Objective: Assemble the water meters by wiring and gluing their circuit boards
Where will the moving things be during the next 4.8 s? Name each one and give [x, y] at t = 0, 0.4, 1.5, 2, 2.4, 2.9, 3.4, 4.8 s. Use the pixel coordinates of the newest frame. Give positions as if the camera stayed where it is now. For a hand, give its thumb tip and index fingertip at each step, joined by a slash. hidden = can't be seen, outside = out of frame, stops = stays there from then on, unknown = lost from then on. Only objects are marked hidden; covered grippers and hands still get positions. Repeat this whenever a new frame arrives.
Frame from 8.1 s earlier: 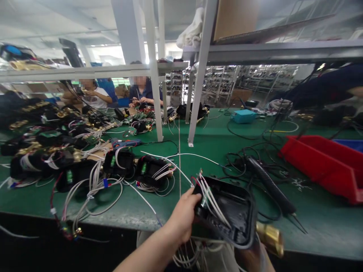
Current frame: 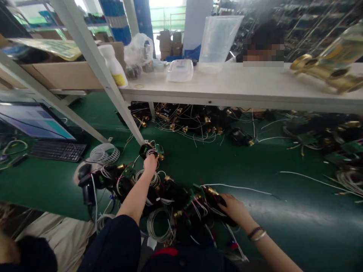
black water meter with brass pipe: [218, 204] [241, 202] [177, 161] hidden hidden hidden hidden hidden
left hand: [159, 159]/[155, 159] [178, 198]/[180, 191] unknown
right hand: [221, 203]/[218, 198] [239, 191]/[242, 193] [179, 170]/[180, 162] outside unknown

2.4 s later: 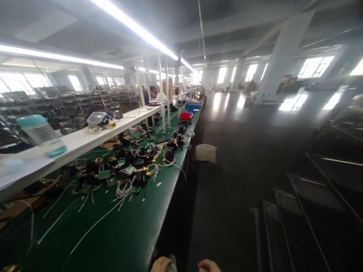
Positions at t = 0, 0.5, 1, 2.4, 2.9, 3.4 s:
black water meter with brass pipe: hidden [169, 152] [170, 149] [173, 151] [173, 152] [175, 161]
black water meter with brass pipe: hidden hidden [173, 143] [183, 143] [184, 143] [184, 150]

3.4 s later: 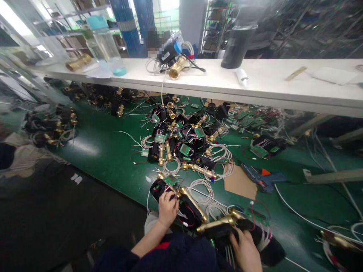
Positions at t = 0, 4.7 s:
black water meter with brass pipe: [261, 240] [189, 198]
right hand: [233, 233]/[230, 231] [190, 193]/[198, 193]

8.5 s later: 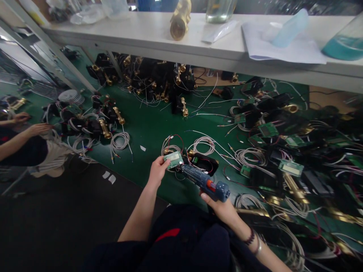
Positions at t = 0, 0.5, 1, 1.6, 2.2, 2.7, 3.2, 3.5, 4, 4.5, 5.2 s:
blue hot glue gun: [207, 184] [207, 184] [209, 183] [210, 182] [216, 180] hidden hidden hidden [258, 184] [256, 188] [243, 183]
black water meter with circuit board: [175, 162] [175, 163] [174, 162] [175, 162] [175, 160] [176, 161] [156, 152] [132, 130] [136, 122] stops
left hand: [172, 160]/[170, 158] [171, 159]/[170, 158] [170, 159]/[168, 158] [170, 159]/[169, 158] [171, 143]/[169, 145] [168, 168]/[166, 160] [146, 149]/[147, 150] [126, 128]/[124, 130] [180, 145]/[179, 142] [184, 155]/[180, 158] [190, 156]/[188, 159]
right hand: [202, 194]/[202, 190] [202, 195]/[202, 190] [203, 193]/[202, 192] [204, 191]/[204, 189] [209, 189]/[207, 187] unknown

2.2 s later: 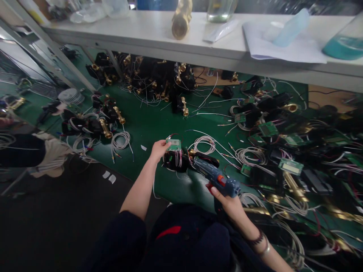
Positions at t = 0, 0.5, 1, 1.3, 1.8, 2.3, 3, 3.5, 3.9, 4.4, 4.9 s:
blue hot glue gun: [218, 178] hidden hidden hidden [255, 189] [243, 194] [232, 185] [232, 185] [235, 186] [237, 183] [237, 183]
black water meter with circuit board: [176, 159] [177, 160] [157, 151] [133, 129] [136, 121] stops
left hand: [172, 142]/[170, 144] [169, 167]/[166, 159] [146, 148]/[148, 150] [126, 127]/[125, 129] [181, 144]/[180, 142] [185, 154]/[181, 157] [191, 155]/[189, 158] stops

